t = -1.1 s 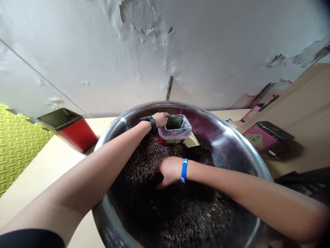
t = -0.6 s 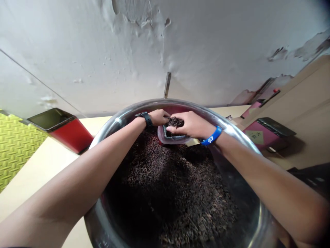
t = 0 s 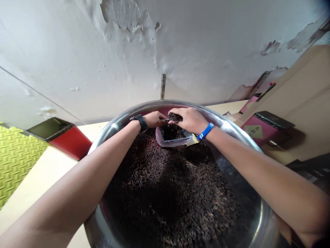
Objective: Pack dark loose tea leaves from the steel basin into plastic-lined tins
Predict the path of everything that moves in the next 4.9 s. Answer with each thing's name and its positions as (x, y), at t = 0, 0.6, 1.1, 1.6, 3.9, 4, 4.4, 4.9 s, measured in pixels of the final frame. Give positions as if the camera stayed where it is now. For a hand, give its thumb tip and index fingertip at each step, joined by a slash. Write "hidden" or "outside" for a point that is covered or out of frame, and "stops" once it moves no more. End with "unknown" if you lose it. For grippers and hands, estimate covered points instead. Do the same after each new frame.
handful of dark tea leaves: (175, 117) (176, 116) (177, 117) (181, 114) hidden hidden hidden (204, 177)
left hand: (169, 124)/(165, 127) (168, 124)/(165, 127) (168, 124)/(166, 127) (168, 123)/(166, 126) (189, 117)/(187, 118) (204, 139)/(201, 140) (205, 191)/(204, 171) (206, 187)/(206, 177)
right hand: (170, 122)/(168, 114) (171, 122)/(169, 115) (172, 121)/(175, 121) (173, 117)/(178, 119) (176, 123)/(172, 115) unknown

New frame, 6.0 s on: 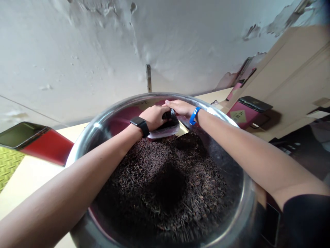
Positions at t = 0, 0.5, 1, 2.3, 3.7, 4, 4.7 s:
left hand: (168, 119)/(170, 113) (172, 113)/(172, 112) (186, 163)/(185, 154) (170, 123)/(169, 117) (168, 112)/(169, 111) (167, 110)/(168, 111) (162, 110)/(165, 108)

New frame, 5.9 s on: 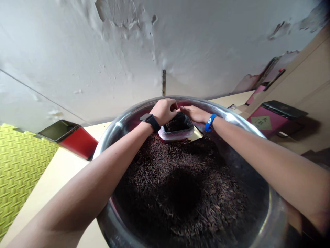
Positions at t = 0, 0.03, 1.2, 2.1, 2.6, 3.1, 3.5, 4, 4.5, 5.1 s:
red tin with plastic liner: (176, 129) (176, 129) (174, 125) (171, 132) (168, 131) (175, 128) (174, 128) (173, 132) stops
handful of dark tea leaves: hidden hidden hidden (173, 120) (170, 140) (167, 162) (164, 180) (171, 117) hidden hidden
left hand: (176, 110)/(178, 110) (176, 111)/(178, 110) (167, 112)/(169, 113) (170, 119)/(172, 119) (168, 117)/(171, 117) (167, 118)/(170, 116) (166, 118)/(170, 117) (167, 120)/(169, 120) (167, 117)/(170, 116) (169, 122)/(170, 118)
right hand: (179, 108)/(175, 115) (179, 108)/(176, 115) (161, 176)/(157, 157) (169, 127)/(168, 121) (165, 123)/(165, 125) (153, 174)/(154, 159) (165, 196)/(163, 184) (168, 120)/(166, 116) (180, 120)/(171, 126) (181, 119)/(171, 123)

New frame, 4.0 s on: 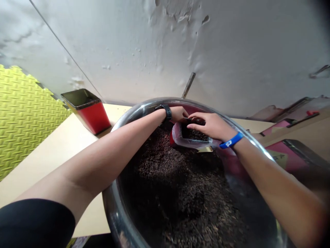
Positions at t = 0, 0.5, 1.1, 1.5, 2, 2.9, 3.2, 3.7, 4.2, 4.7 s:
right hand: (192, 124)/(190, 118) (204, 128)/(191, 130) (205, 127)/(192, 128) (200, 133)/(186, 133) (202, 129)/(189, 127) (195, 127)/(184, 126) (171, 157)/(167, 158) (168, 159)/(167, 161) (169, 155)/(168, 158) (203, 118)/(198, 117)

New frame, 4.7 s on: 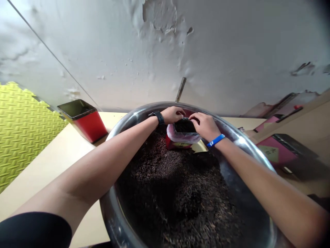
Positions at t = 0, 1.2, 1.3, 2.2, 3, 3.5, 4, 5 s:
left hand: (183, 117)/(185, 116) (191, 120)/(189, 121) (190, 118)/(188, 119) (190, 120)/(187, 122) (190, 119)/(187, 122) (188, 117)/(191, 117) stops

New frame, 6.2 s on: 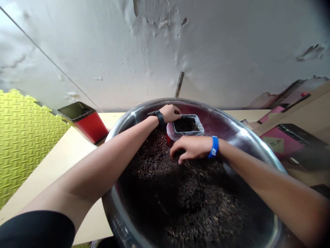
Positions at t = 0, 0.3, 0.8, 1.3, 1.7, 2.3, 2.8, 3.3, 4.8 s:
red tin with plastic liner: (185, 127) (180, 134) (185, 131) (183, 125) (186, 124) (185, 131) (184, 133) (181, 131) (181, 133)
handful of dark tea leaves: hidden hidden hidden (179, 142) (175, 161) (169, 195) (191, 118) hidden (182, 122)
right hand: (179, 163)/(172, 162) (182, 127)/(178, 124) (182, 203)/(168, 178) (177, 148)/(172, 146) (168, 149)/(163, 143) (175, 204)/(160, 200) (189, 119)/(182, 116) (194, 124)/(184, 124) (182, 126)/(175, 124)

